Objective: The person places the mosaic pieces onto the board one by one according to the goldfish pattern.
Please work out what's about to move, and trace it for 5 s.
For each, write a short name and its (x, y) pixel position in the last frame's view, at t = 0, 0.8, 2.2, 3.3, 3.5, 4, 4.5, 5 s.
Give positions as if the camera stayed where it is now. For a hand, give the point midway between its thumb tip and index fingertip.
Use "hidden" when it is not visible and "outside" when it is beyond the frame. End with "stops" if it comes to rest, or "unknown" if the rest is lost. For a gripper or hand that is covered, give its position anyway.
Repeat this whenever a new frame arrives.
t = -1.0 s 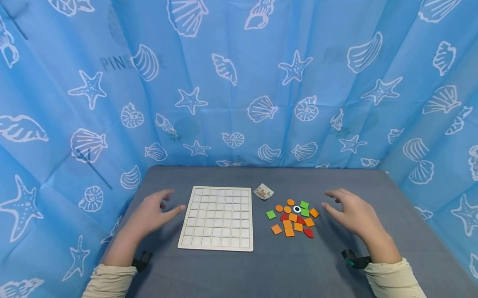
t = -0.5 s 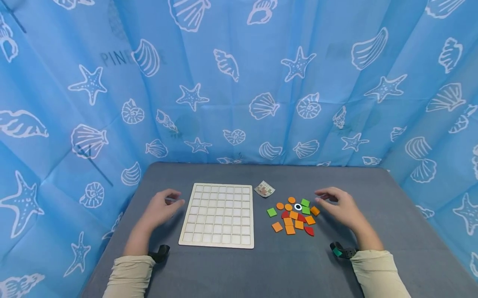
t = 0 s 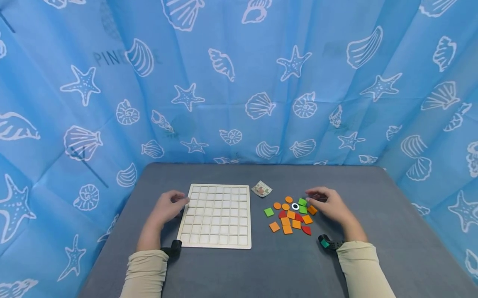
green square tile: (302, 202) (302, 202) (302, 200) (300, 196) (293, 193) (258, 195) (241, 203) (243, 203)
left hand: (192, 197) (191, 205) stops
right hand: (312, 196) (308, 199) (307, 202) (305, 197) (298, 195) (263, 196) (246, 204) (247, 205)

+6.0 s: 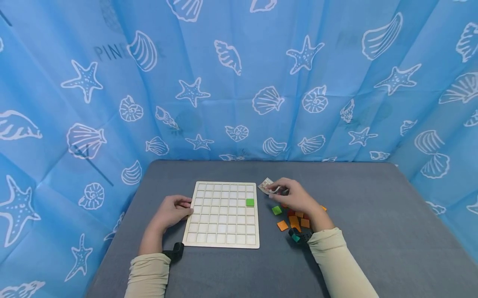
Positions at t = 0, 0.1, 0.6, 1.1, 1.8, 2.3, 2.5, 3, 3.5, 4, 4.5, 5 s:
green square tile: (311, 210) (311, 210) (311, 210) (311, 208) (312, 208) (310, 202) (300, 198) (259, 193) (240, 201) stops
right hand: (275, 193) (285, 193) (314, 207) (314, 209) (314, 209) (312, 203) (303, 199) (262, 194) (243, 201) stops

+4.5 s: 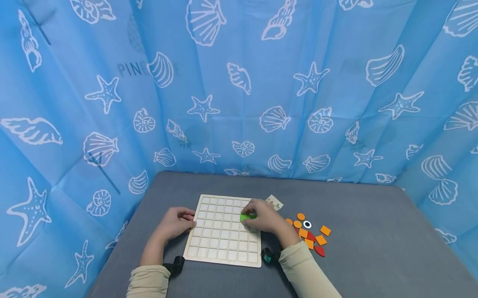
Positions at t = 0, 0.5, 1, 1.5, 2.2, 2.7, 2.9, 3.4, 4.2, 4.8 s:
green square tile: (280, 227) (280, 227) (280, 227) (280, 227) (280, 227) (280, 228) (280, 228) (269, 214) (245, 208) (246, 210)
right hand: (246, 218) (246, 218) (249, 215) (279, 215) (283, 229) (283, 230) (283, 230) (271, 216) (248, 208) (248, 209)

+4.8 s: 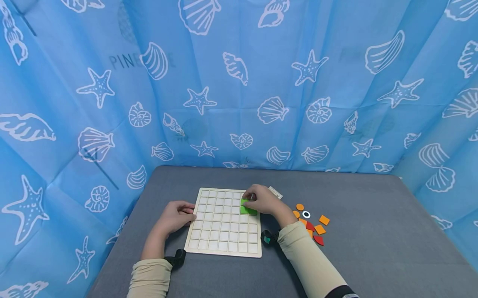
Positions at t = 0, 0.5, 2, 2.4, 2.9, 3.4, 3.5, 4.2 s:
orange square tile: (324, 220) (324, 220) (324, 220) (325, 220) (324, 219) (317, 210) (309, 206) (245, 211)
right hand: (247, 202) (248, 202) (330, 220) (329, 222) (328, 222) (320, 212) (312, 209) (249, 212)

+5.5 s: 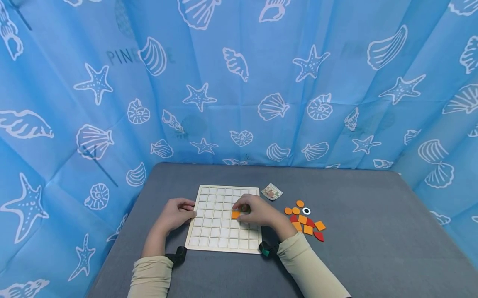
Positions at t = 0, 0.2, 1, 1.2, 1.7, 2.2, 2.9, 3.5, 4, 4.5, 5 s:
orange square tile: (320, 226) (320, 226) (320, 226) (320, 226) (320, 226) (320, 226) (320, 226) (317, 221) (290, 208) (250, 209) (233, 218)
right hand: (239, 215) (239, 215) (250, 206) (269, 201) (315, 213) (324, 223) (324, 227) (322, 223) (295, 212) (255, 211) (237, 220)

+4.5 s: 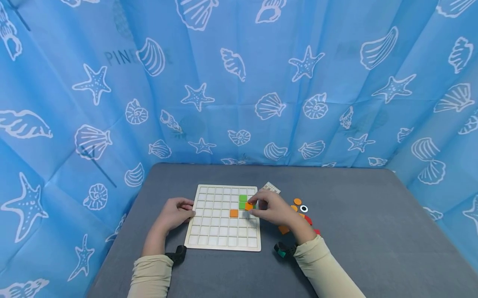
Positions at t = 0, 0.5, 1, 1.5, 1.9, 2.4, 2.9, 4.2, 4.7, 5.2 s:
orange square tile: (249, 207) (232, 217) (234, 221) stops
orange square tile: (284, 229) (284, 229) (284, 229) (284, 229) (284, 229) (284, 229) (284, 229) (284, 230) (283, 229) (276, 223)
right hand: (253, 209) (236, 219) (237, 224) (238, 224) (238, 223) (263, 214) (289, 223) (288, 231) (287, 231) (279, 226)

